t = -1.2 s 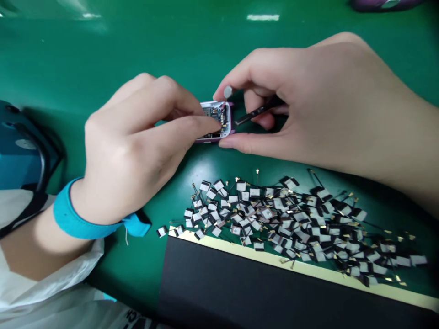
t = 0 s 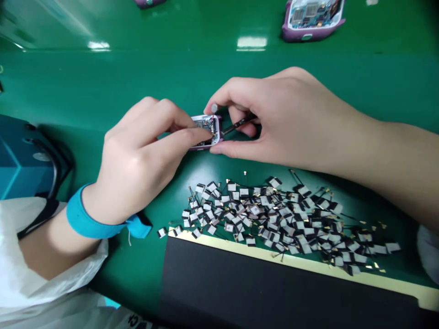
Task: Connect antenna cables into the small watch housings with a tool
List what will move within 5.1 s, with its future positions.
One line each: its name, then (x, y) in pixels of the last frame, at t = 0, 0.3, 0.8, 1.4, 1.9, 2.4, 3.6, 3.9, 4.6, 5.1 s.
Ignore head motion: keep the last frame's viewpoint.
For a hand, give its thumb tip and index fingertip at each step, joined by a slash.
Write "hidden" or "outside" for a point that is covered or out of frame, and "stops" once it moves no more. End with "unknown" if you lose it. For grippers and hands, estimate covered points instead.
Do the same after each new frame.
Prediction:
thin black pressing tool: (239, 123) (238, 123) (238, 123) (234, 122) hidden (241, 71) (222, 97) (224, 111) (205, 137) (207, 128)
left hand: (195, 140)/(207, 135) (194, 141)/(206, 134) (195, 143)/(209, 135) (196, 143)/(209, 137) (196, 149)/(207, 141) (197, 150)/(209, 142) (196, 149)/(208, 142) (193, 148)/(208, 140) (194, 148)/(203, 142) (195, 147)/(202, 146)
right hand: (212, 149)/(210, 116) (208, 149)/(210, 115) (209, 148)/(209, 114) (213, 147)/(209, 109) (232, 79)/(239, 90) (214, 97)/(234, 95) (199, 114)/(209, 110) (201, 127)/(214, 125) (201, 144)/(198, 146) (201, 136)/(210, 143)

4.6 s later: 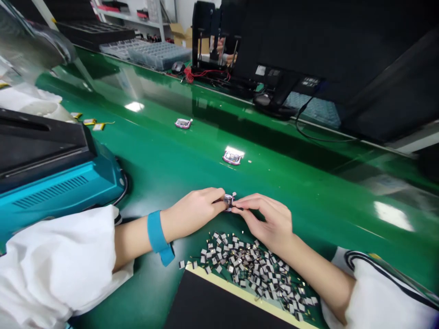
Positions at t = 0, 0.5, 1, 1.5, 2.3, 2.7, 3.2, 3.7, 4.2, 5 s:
purple watch housing: (227, 202) (228, 200) (224, 200) (229, 207) (241, 197) (247, 186) (258, 188) (261, 188) (264, 185) (258, 184)
left hand: (224, 208)/(224, 206) (225, 208)/(223, 208) (225, 208)/(225, 208) (218, 208)/(229, 206) (231, 210)/(245, 176) (238, 202)/(245, 170) (245, 200)/(249, 170) (241, 195)/(247, 168) (248, 198)/(245, 166) (245, 197)/(240, 168)
right hand: (234, 209)/(238, 210) (233, 205)/(240, 210) (235, 207)/(243, 214) (237, 198)/(248, 205) (239, 194)/(234, 194) (240, 187)/(242, 188) (246, 183)/(246, 186) (251, 181)/(246, 185) (247, 177)/(247, 179) (248, 184)/(242, 184)

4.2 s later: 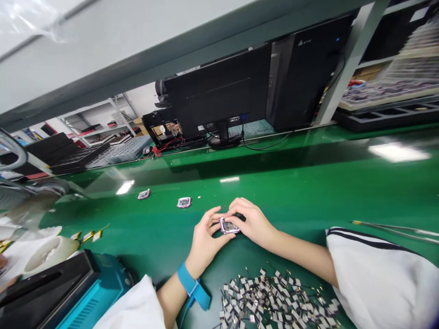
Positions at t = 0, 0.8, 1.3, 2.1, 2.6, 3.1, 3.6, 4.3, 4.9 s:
purple watch housing: (229, 226) (226, 226) (227, 227) (227, 221) (208, 194) stops
purple watch housing: (143, 195) (143, 195) (143, 195) (143, 195) (143, 195) (132, 189) (245, 240) (271, 226) (271, 225)
purple watch housing: (184, 202) (184, 202) (184, 202) (184, 202) (184, 202) (184, 202) (184, 202) (199, 230) (216, 262)
left hand: (235, 236)/(221, 209) (233, 237)/(220, 211) (232, 235)/(219, 213) (229, 226)/(221, 207) (156, 182)/(146, 178) (149, 184)/(142, 185) (220, 218)/(210, 201) (198, 224)/(190, 207) (224, 292)/(241, 300)
right hand: (227, 217)/(227, 219) (230, 224)/(227, 225) (228, 222)/(225, 222) (230, 216)/(225, 216) (235, 209)/(224, 208) (234, 210)/(224, 209) (235, 207)/(227, 205) (261, 221)/(254, 218) (234, 263)/(225, 243)

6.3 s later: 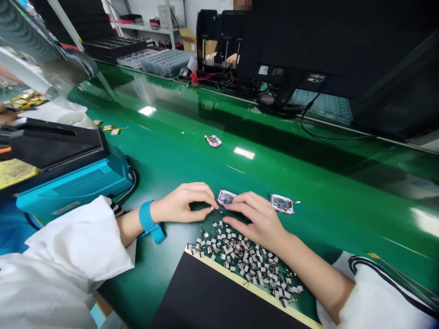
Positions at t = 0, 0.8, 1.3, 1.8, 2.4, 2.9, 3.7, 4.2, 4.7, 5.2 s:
thin black pressing tool: hidden hidden hidden hidden hidden (256, 196) (253, 196) (243, 202) (242, 201) (246, 197)
left hand: (212, 211)/(220, 210) (227, 200)/(231, 200) (228, 203)/(230, 204) (230, 200)/(233, 201) (231, 202)/(232, 201) (230, 202)/(231, 203) (232, 204)/(227, 204) (229, 201)/(226, 205) (229, 202)/(226, 206) (228, 204)/(230, 197)
right hand: (226, 217)/(228, 206) (229, 209)/(233, 191) (229, 207)/(230, 194) (228, 209)/(231, 193) (229, 210)/(231, 193) (247, 197)/(239, 190) (248, 199)/(248, 196) (240, 203)/(240, 203) (237, 201)/(239, 204) (242, 196)/(247, 199)

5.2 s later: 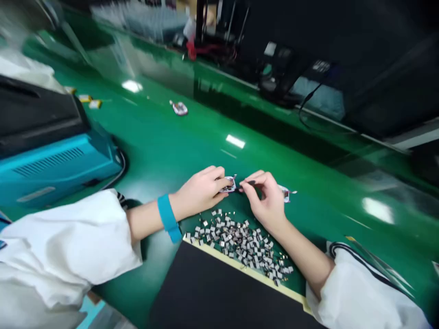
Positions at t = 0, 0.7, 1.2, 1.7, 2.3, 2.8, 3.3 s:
purple watch housing: (228, 184) (234, 184) (245, 186) (249, 188) (251, 186) (251, 186) (243, 183)
left hand: (229, 191)/(231, 183) (228, 191)/(240, 165) (237, 196)/(245, 165) (240, 198)/(249, 167) (243, 196)/(247, 165) (241, 197)/(246, 168) (238, 193)/(239, 170)
right hand: (245, 182)/(250, 186) (233, 186)/(233, 181) (248, 185)/(239, 179) (256, 181)/(241, 179) (248, 176)/(245, 178) (245, 176)/(243, 178) (244, 184)/(238, 182)

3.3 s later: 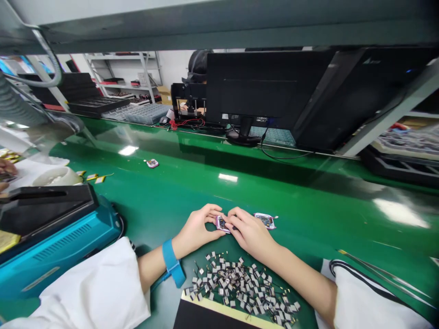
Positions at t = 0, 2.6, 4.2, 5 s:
purple watch housing: (265, 221) (261, 221) (232, 220) (227, 221)
purple watch housing: (224, 224) (203, 171) stops
left hand: (225, 234)/(222, 211) (225, 253)/(244, 258) unknown
right hand: (230, 223)/(225, 223) (262, 234)/(264, 208) (226, 232)/(234, 215) (227, 230)/(225, 215)

